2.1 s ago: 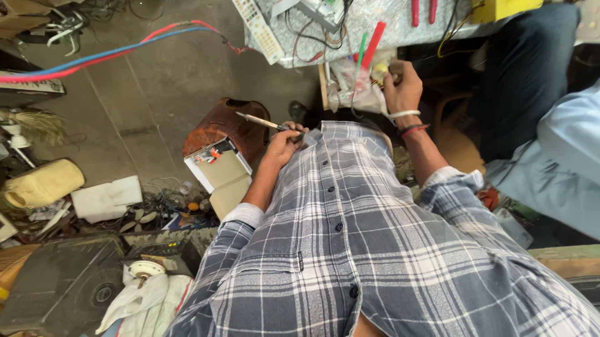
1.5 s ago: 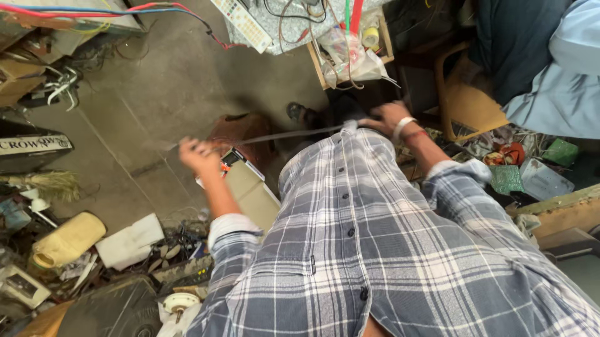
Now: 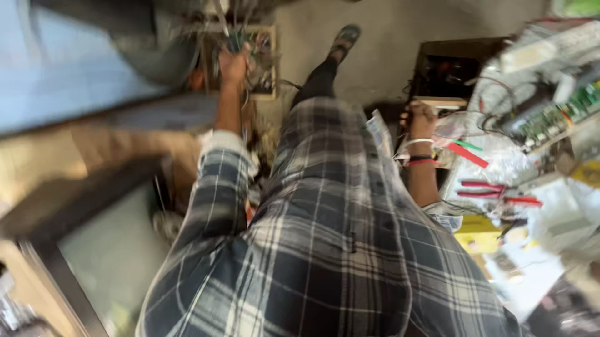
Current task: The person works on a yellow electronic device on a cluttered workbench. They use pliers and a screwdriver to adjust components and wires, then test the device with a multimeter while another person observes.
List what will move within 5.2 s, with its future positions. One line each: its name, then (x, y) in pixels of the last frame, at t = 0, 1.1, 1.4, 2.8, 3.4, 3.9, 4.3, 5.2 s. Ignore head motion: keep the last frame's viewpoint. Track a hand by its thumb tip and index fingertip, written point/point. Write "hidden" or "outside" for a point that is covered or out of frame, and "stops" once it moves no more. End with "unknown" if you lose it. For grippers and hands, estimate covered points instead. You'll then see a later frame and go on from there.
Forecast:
wooden drawer: (437, 131) (415, 136) (413, 138) (412, 128) (420, 130) (420, 125) (421, 133) hidden
clear plastic bags with red and green strips: (448, 145) (448, 145) (448, 145) (470, 142) (468, 137) (471, 131) (471, 136) hidden
left hand: (256, 25)/(247, 39) (413, 109)/(416, 96) (413, 145)/(429, 135) (450, 102)/(455, 99) (414, 127)/(418, 133) (421, 120)/(434, 125) (427, 124)/(441, 127) (439, 144)/(444, 134)
right hand: (415, 93)/(411, 92) (420, 153)/(420, 152) (428, 154)/(450, 158) (449, 130)/(466, 153) (442, 131)/(453, 130) (456, 118)/(452, 124) (460, 117)/(459, 129) (438, 133)/(452, 134)

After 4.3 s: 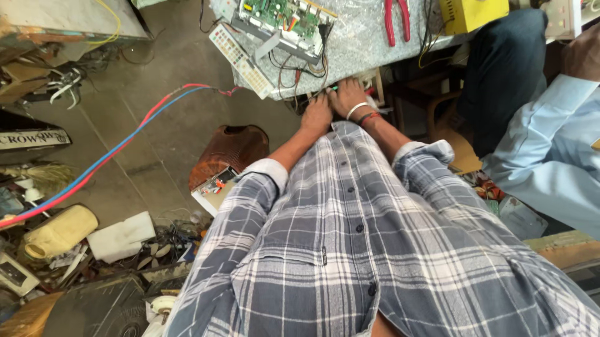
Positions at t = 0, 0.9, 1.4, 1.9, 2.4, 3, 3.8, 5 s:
electronic device with yellow panel: (283, 22) (283, 22) (283, 22) (283, 22) outside outside (277, 11) outside
left hand: (338, 102)/(337, 81) (357, 76)/(344, 72) (360, 78)/(347, 77) (342, 59)/(330, 66) (308, 29)/(291, 24) (312, 12)/(289, 22) (282, 22)/(298, 17) outside
right hand: (319, 83)/(333, 66) (343, 93)/(341, 66) (353, 80)/(341, 69) (360, 36)/(359, 28) (316, 8)/outside (313, 16)/outside (312, 34)/outside (306, 13)/outside

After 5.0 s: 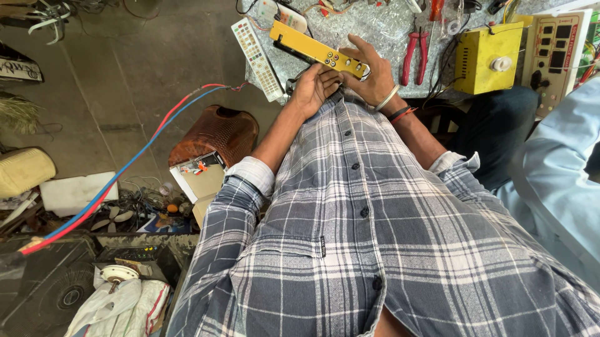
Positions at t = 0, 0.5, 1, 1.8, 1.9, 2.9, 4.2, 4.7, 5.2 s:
electronic device with yellow panel: (317, 52) (319, 57) (326, 65) (330, 67) (331, 67) (333, 62) (339, 61) (337, 63) (328, 65)
left hand: (323, 52)/(340, 59) (327, 57)/(341, 65) (335, 64)/(342, 67) (340, 66)/(349, 69) (341, 65)/(349, 69) (345, 61)/(351, 63) (352, 58)/(358, 61) (349, 60)/(354, 63) (339, 63)/(344, 65)
right hand: (340, 77)/(351, 34) (347, 84)/(348, 66) (364, 70)/(363, 66) unknown

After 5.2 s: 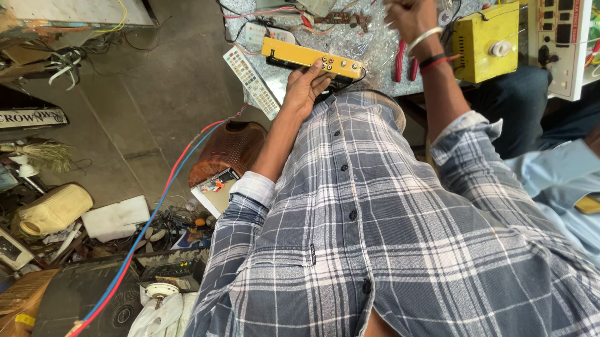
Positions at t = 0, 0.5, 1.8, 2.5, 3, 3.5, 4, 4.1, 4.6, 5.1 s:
electronic device with yellow panel: (312, 59) (302, 63) (333, 44) (343, 43) (342, 43) (341, 40) (340, 36) (341, 35) (338, 35) (338, 30)
left hand: (321, 56)/(328, 57) (313, 62)/(321, 62) (352, 39)/(358, 42) (359, 38)/(365, 41) (358, 38)/(365, 41) (357, 37)/(363, 40) (359, 32)/(364, 36) (359, 31)/(364, 35) (356, 31)/(360, 34) (355, 26)/(360, 30)

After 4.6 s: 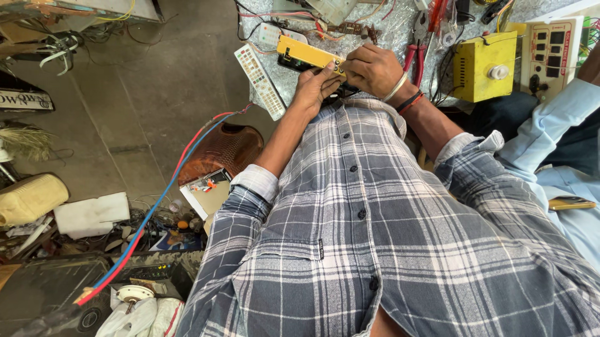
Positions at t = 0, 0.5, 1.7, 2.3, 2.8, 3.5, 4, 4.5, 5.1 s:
electronic device with yellow panel: (319, 58) (319, 53) (318, 47) (314, 46) (314, 43) (314, 46) (316, 45) (316, 43) (320, 43)
left hand: (336, 56)/(341, 60) (336, 52)/(342, 56) (333, 47)/(339, 52) (332, 45)/(338, 48) (332, 42)/(337, 45) (329, 42)/(335, 44) (331, 43)/(337, 46) (333, 41)/(339, 45) (337, 40)/(342, 45)
right hand: (344, 74)/(342, 67) (344, 64)/(343, 59) (346, 61)/(344, 53) (337, 56)/(342, 48) (335, 58)/(340, 44) (343, 43)/(334, 37) (341, 53)/(339, 45) (337, 49)/(340, 41) (345, 52)/(348, 48)

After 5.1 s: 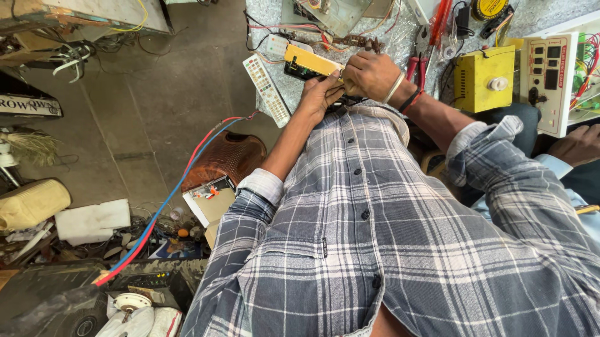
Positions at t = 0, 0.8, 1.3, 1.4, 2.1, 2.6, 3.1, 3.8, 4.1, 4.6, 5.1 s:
red-handled screwdriver: (437, 28) (437, 28) (436, 36) (434, 38) (431, 27) (372, 49) (368, 53) (344, 49) (358, 35) (388, 38) (380, 44)
right hand: (348, 77)/(351, 74) (353, 86)/(349, 79) (426, 45)/(427, 45) (428, 52)/(430, 57) (413, 50)/(415, 48) (356, 68)/(362, 56) (353, 70)/(357, 58) (342, 76)/(347, 58) (363, 63)/(364, 59) (355, 66)/(363, 48) (350, 67)/(357, 50)

